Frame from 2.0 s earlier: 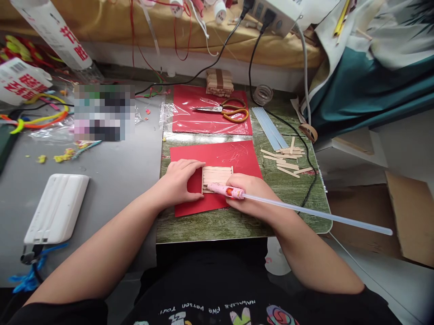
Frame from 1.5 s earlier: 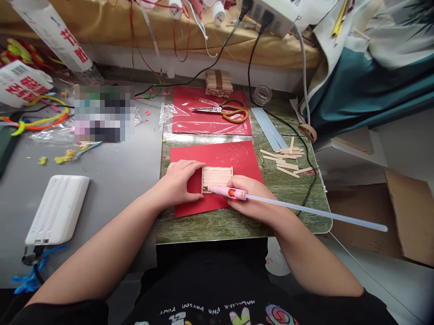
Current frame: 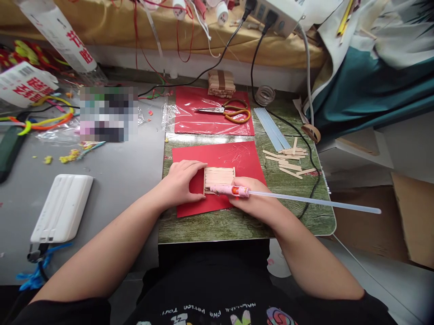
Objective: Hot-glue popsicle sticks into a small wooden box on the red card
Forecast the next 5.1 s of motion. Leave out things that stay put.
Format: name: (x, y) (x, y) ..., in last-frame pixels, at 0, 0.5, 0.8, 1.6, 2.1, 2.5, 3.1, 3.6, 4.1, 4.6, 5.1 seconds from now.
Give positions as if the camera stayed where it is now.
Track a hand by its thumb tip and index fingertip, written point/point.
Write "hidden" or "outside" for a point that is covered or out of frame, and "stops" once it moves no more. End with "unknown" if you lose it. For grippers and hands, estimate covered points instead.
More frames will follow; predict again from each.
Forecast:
pink hot glue gun with long glue stick: (231, 190) (231, 189) (230, 190) (230, 184) (229, 185) (228, 185) (232, 186) (232, 180) (229, 173) stops
right hand: (229, 196)/(239, 198) (229, 196)/(238, 198) (228, 196)/(236, 198) (229, 191)/(234, 193) (224, 189)/(231, 194) (224, 188)/(232, 194) (223, 189)/(230, 192) (225, 185)/(234, 186) (222, 179)/(235, 183) (219, 178)/(234, 182) (225, 180)/(235, 183)

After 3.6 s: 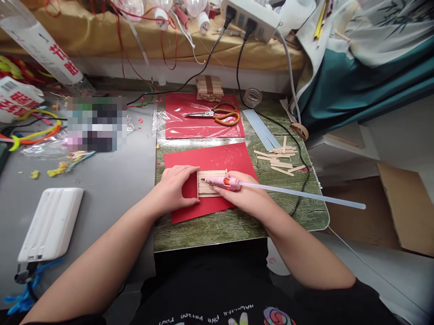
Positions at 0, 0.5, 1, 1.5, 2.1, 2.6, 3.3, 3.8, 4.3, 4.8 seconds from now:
right hand: (217, 188)/(226, 188) (213, 183)/(227, 185) (211, 182)/(227, 185) (217, 183)/(227, 186) (218, 183)/(229, 184) (212, 182)/(229, 184) (214, 184)/(224, 186) (217, 188)/(216, 188) (220, 192)/(225, 193) (223, 198)/(231, 196)

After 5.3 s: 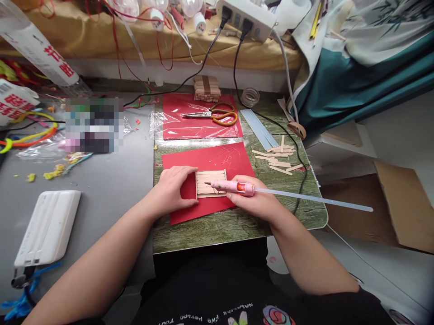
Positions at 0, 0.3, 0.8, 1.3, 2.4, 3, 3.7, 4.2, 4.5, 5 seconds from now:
pink hot glue gun with long glue stick: (233, 187) (236, 183) (262, 169) (301, 167) (228, 194) (224, 202) (222, 205) stops
right hand: (230, 197)/(238, 197) (229, 192)/(238, 191) (249, 174)/(243, 164) (278, 172)/(277, 160) (221, 202)/(220, 198) (219, 210)/(216, 202) (218, 211)/(221, 213) (216, 211)/(225, 216) stops

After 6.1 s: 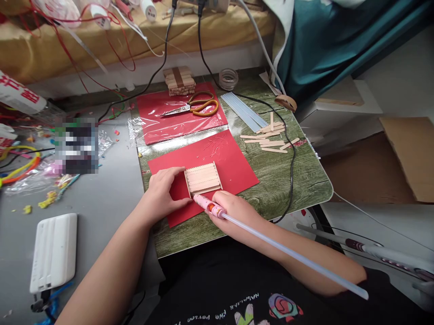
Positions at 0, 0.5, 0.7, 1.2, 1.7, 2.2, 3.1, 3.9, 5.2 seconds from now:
pink hot glue gun with long glue stick: (210, 207) (214, 205) (215, 205) (220, 205) (213, 208) (211, 209) (213, 208) (221, 206) (234, 202)
right hand: (207, 207)/(221, 212) (213, 207)/(226, 212) (212, 207)/(226, 212) (217, 208)/(227, 212) (212, 210)/(222, 214) (215, 212)/(220, 214) (216, 212)/(225, 211) (223, 209)/(231, 212) (229, 207)/(240, 211)

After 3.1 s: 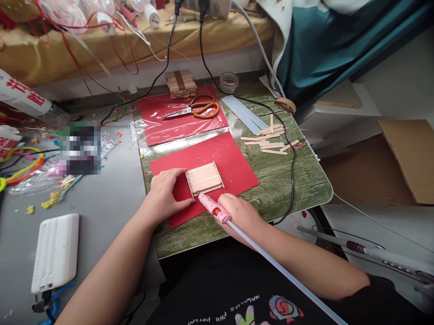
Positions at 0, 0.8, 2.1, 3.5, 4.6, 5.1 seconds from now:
pink hot glue gun with long glue stick: (214, 209) (222, 207) (235, 203) (219, 186) (215, 197) (215, 201)
right hand: (217, 212)/(226, 212) (224, 210)/(232, 213) (230, 208)/(241, 212) (213, 194)/(207, 190) (213, 205)/(212, 203) (212, 209)/(218, 209)

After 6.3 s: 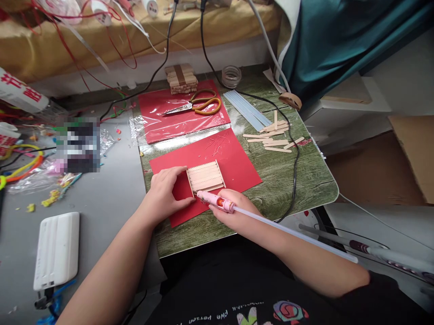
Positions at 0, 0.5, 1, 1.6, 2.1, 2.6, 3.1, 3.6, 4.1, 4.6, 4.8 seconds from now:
pink hot glue gun with long glue stick: (217, 201) (216, 202) (216, 202) (217, 204) (227, 187) (217, 176) (210, 170) stops
right hand: (212, 206)/(224, 210) (212, 206)/(226, 209) (212, 206)/(227, 210) (214, 209)/(226, 212) (222, 194)/(232, 196) (214, 186)/(219, 187) (206, 182)/(210, 183) (204, 183)/(205, 184) stops

